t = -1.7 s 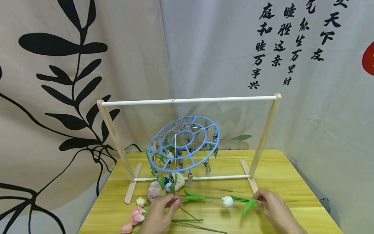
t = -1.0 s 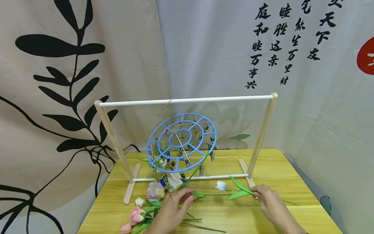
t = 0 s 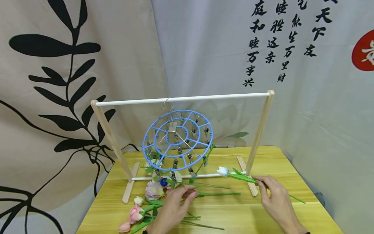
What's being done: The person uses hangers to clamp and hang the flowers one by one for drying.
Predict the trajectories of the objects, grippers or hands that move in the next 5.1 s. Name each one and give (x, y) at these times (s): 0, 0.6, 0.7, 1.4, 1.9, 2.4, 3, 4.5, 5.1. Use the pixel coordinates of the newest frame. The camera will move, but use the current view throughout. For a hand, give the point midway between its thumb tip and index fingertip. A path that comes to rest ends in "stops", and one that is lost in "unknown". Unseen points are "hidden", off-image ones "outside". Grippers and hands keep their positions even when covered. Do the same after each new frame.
white tulip: (257, 181) (216, 199) (214, 201) (201, 193) (198, 193) (195, 186) (188, 187) (174, 186) (172, 185)
left hand: (196, 190) (212, 199) (212, 200) (204, 195) (202, 193) (190, 177) (190, 170) (185, 172) (185, 171)
right hand: (252, 181) (217, 198) (213, 200) (213, 190) (213, 178) (210, 173) (200, 173) (189, 176) (189, 175)

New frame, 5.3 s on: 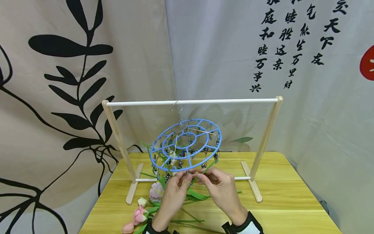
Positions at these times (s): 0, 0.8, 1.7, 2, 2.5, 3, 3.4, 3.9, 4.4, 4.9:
white tulip: (191, 183) (169, 183) (157, 170) stops
pink rose: (178, 224) (178, 224) (178, 224) (178, 224) (182, 211) (190, 203) (195, 198) (211, 197) (217, 193) (216, 181)
left hand: (191, 172) (179, 173) (160, 168) (155, 172) (168, 197) (187, 206) (188, 200) (198, 198) (199, 185) (196, 173)
right hand: (196, 177) (203, 182) (212, 209) (209, 229) (212, 221) (217, 208) (221, 192) (215, 187) (214, 184) (211, 176)

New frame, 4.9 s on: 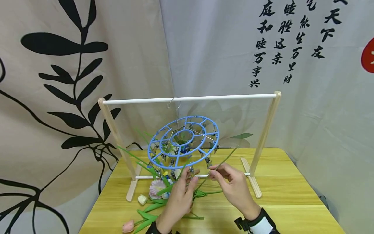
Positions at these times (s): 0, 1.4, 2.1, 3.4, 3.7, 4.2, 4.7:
pink rose: (202, 183) (196, 179) (197, 178) (191, 176) (190, 176) (191, 178) (191, 179)
left hand: (193, 171) (190, 172) (190, 171) (187, 170) (186, 170) (186, 169) (185, 173)
right hand: (209, 173) (198, 174) (201, 170) (198, 171) (197, 171) (198, 171) (195, 175)

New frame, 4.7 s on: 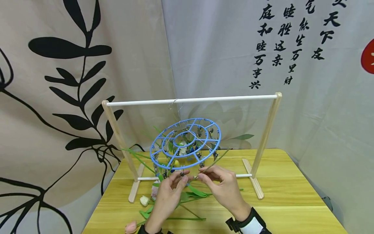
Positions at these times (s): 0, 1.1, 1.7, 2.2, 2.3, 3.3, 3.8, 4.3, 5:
pink rose: (192, 179) (170, 184) hidden hidden hidden hidden hidden hidden hidden
pale pink tulip: (165, 218) (165, 218) (163, 210) (172, 198) (173, 197) (205, 187) (209, 183) (211, 179) (205, 181)
left hand: (187, 174) (164, 174) (182, 204) (189, 207) (188, 207) (197, 199) (198, 181) (195, 177) (187, 171)
right hand: (197, 175) (196, 218) (199, 218) (209, 204) (210, 202) (209, 187) (214, 174) (213, 169) (204, 170)

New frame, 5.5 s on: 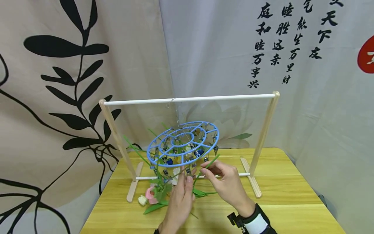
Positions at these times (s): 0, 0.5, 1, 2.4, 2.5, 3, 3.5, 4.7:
pale pink tulip: (195, 181) (195, 181) (192, 182) (188, 181) (188, 181) (187, 182) (183, 182) hidden
left hand: (186, 170) (187, 168) (186, 170) (187, 172) (186, 172) (188, 174) (186, 174) (165, 171)
right hand: (199, 169) (200, 168) (196, 170) (197, 171) (197, 172) (197, 174) (197, 178) (209, 199)

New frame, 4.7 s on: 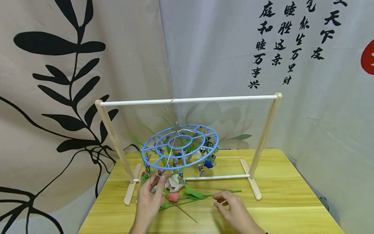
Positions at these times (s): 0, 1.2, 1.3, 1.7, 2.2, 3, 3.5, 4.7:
coral pink tulip: (203, 196) (206, 201) (207, 200) (213, 194) (208, 198) (202, 190) (202, 190) (205, 191)
left hand: (164, 174) (178, 204) (180, 204) (190, 197) (201, 197) (194, 191) (194, 192) (187, 173)
right hand: (209, 201) (208, 200) (208, 200) (213, 194) (206, 196) (211, 194) (216, 181) (211, 180)

